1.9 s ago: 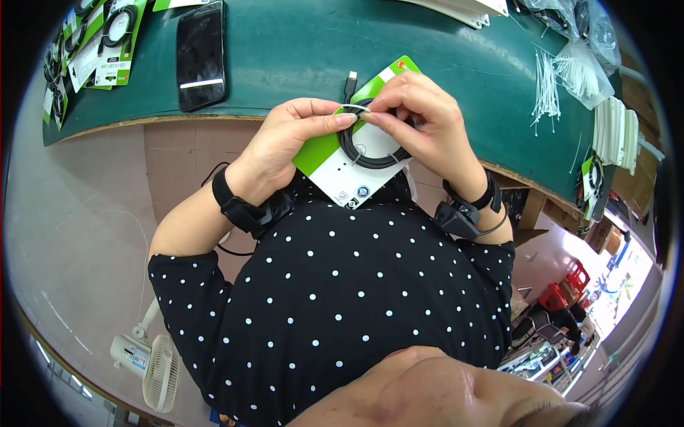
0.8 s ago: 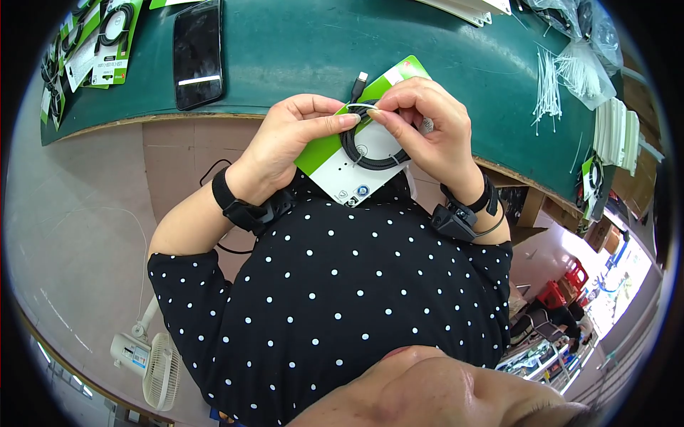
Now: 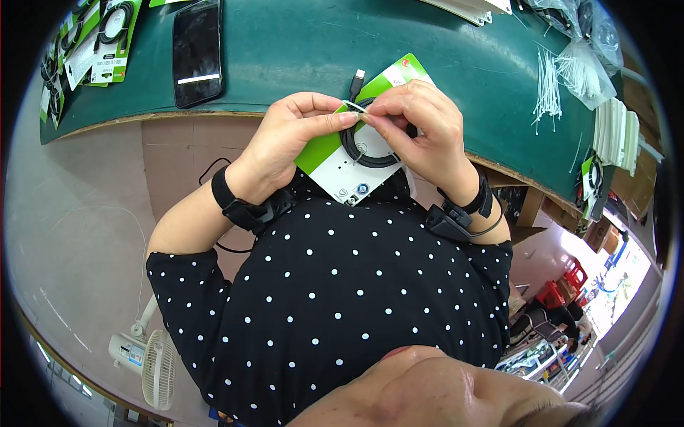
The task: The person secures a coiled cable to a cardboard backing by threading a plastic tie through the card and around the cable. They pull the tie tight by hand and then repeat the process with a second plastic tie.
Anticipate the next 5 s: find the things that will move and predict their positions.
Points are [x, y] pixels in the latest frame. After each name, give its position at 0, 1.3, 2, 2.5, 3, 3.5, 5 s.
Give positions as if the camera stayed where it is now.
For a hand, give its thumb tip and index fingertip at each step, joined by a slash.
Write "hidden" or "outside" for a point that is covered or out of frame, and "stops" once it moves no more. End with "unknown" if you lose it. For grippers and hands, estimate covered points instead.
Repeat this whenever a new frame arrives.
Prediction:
green and white cardboard backing card: [368, 136] [404, 89] [399, 79] [390, 81] [400, 94] [401, 101] [383, 78]
coiled black USB cable: [374, 136] [396, 95] [391, 90] [379, 89] [396, 103] [395, 109] [383, 85]
white plastic zip tie: [354, 105] [350, 73] [350, 72] [340, 70] [359, 83] [359, 86] [350, 84]
left hand: [349, 116]/[348, 107] [343, 75]/[343, 64] [344, 73]/[341, 56] [332, 69]/[328, 55] [355, 95]/[353, 65] [350, 99]/[350, 71] [377, 94]/[375, 63]
right hand: [373, 115]/[377, 110] [377, 104]/[384, 66] [377, 106]/[379, 63] [373, 108]/[374, 62] [400, 107]/[394, 77] [425, 89]/[401, 67] [388, 64]/[386, 45]

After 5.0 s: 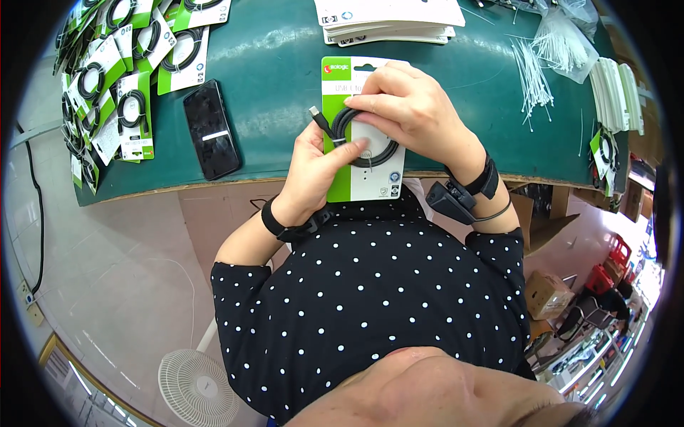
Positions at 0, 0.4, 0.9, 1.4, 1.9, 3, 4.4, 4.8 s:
green and white cardboard backing card: [363, 130] [346, 126] [345, 120] [345, 119] [335, 101] [337, 109] [346, 100] [341, 101]
coiled black USB cable: [364, 137] [348, 137] [349, 131] [349, 128] [340, 103] [339, 106] [353, 108] [350, 110]
white plastic zip tie: [339, 141] hidden hidden hidden hidden hidden [325, 124] [324, 128]
left hand: [362, 144]/[356, 116] [346, 133]/[344, 113] [343, 122]/[340, 104] [333, 103]/[340, 91] [315, 80]/[326, 71] [339, 110]/[336, 84] [350, 112]/[333, 85] [349, 135]/[347, 102]
right hand: [363, 117]/[355, 102] [357, 127]/[350, 112] [367, 113]/[366, 97] [364, 106]/[355, 86] [352, 120]/[357, 92] [379, 137]/[364, 127] [372, 127]/[374, 76] [372, 129]/[372, 76]

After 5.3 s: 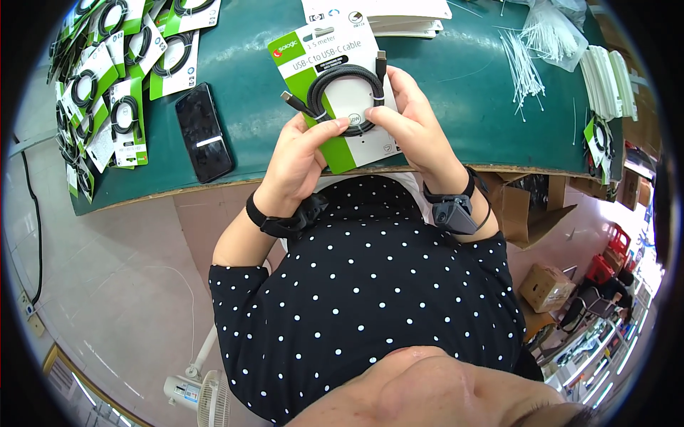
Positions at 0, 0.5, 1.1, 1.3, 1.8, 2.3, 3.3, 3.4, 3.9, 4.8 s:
green and white cardboard backing card: [340, 94] [325, 107] [314, 107] [317, 110] [327, 111] [304, 112] [324, 235] [329, 233] [321, 220] [299, 138]
coiled black USB cable: [345, 99] [329, 120] [319, 118] [322, 122] [329, 126] [298, 113] hidden hidden hidden [290, 141]
white plastic zip tie: [321, 115] [368, 76] [354, 76] [360, 80] [375, 82] [340, 78] [287, 176] [292, 175] [292, 141] [309, 101]
white plastic zip tie: hidden hidden [506, 70] [510, 74] [476, 64] [451, 59] [364, 150] [366, 149] [355, 157] [337, 172]
left hand: [342, 121]/[344, 102] [329, 146]/[333, 127] [319, 142]/[321, 131] [321, 142]/[325, 131] [328, 144]/[336, 134] [296, 135]/[309, 121] [353, 221]/[345, 196] [355, 220]/[346, 195] [344, 202]/[336, 179] [290, 122]/[307, 129]
right hand: [367, 111]/[365, 70] [431, 87]/[435, 63] [511, 66]/[509, 59] [513, 63]/[510, 57] [486, 59]/[474, 51] [461, 46]/[448, 44] [384, 144]/[371, 140] [385, 144]/[373, 139] [378, 154]/[367, 148] [356, 181]/[351, 175]

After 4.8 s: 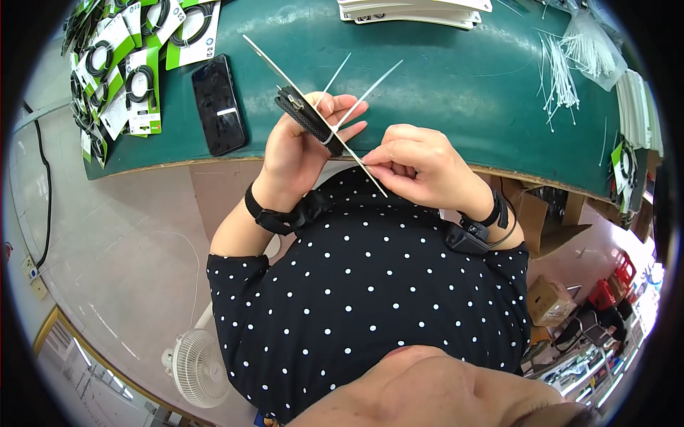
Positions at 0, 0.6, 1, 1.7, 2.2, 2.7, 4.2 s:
green and white cardboard backing card: [318, 117] [356, 92] [366, 93] [366, 97] [359, 99] [378, 101] [361, 71]
coiled black USB cable: [308, 120] [350, 98] [361, 97] [360, 95] [366, 99] [380, 96] [356, 63]
white plastic zip tie: [332, 80] [329, 110] [335, 113] [334, 109] [341, 113] [353, 95] [324, 74]
white plastic zip tie: [355, 158] [408, 187] [407, 185] [408, 182] [370, 122] [370, 188] [380, 161]
left hand: [310, 100]/[327, 109] [343, 114]/[361, 104] [354, 118]/[367, 103] [347, 114]/[361, 103] [356, 116]/[364, 105] [377, 137]/[377, 121] [348, 103]/[360, 97]
right hand: [374, 169]/[369, 163] [389, 159]/[387, 145] [389, 156]/[386, 129] [394, 160]/[388, 132] [392, 136]/[382, 121] [393, 136]/[388, 120] [386, 138]/[381, 124]

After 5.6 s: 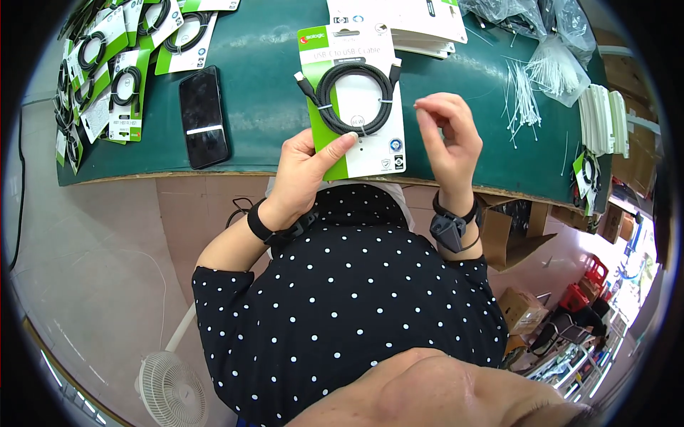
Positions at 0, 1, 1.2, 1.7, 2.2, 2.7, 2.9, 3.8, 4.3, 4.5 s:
green and white cardboard backing card: [353, 104] [345, 116] [349, 114] [347, 105] [352, 106] [359, 99] [398, 108] [397, 168] [389, 185] [386, 186]
coiled black USB cable: [354, 98] [350, 114] [356, 115] [358, 111] [361, 113] [369, 113] hidden hidden hidden hidden
white plastic zip tie: [325, 107] [326, 130] [334, 137] [300, 112] [304, 116] [304, 114] [311, 120] [341, 166] [344, 199] [337, 192]
left hand: [349, 137]/[355, 130] [349, 134]/[359, 136] [359, 145]/[360, 139] [361, 146]/[357, 134] [365, 150]/[359, 137] [365, 153]/[364, 133] [360, 149]/[368, 120] [362, 156]/[367, 126] [359, 175]/[376, 154] [354, 172]/[369, 151]
right hand: [398, 134]/[399, 113] [375, 141]/[375, 128] [374, 136]/[374, 122] [368, 134]/[374, 131] [373, 128]/[376, 121] [376, 127]/[381, 114] [378, 125]/[388, 110] [419, 175]/[407, 153] [407, 164]/[376, 152] [410, 162]/[372, 152]

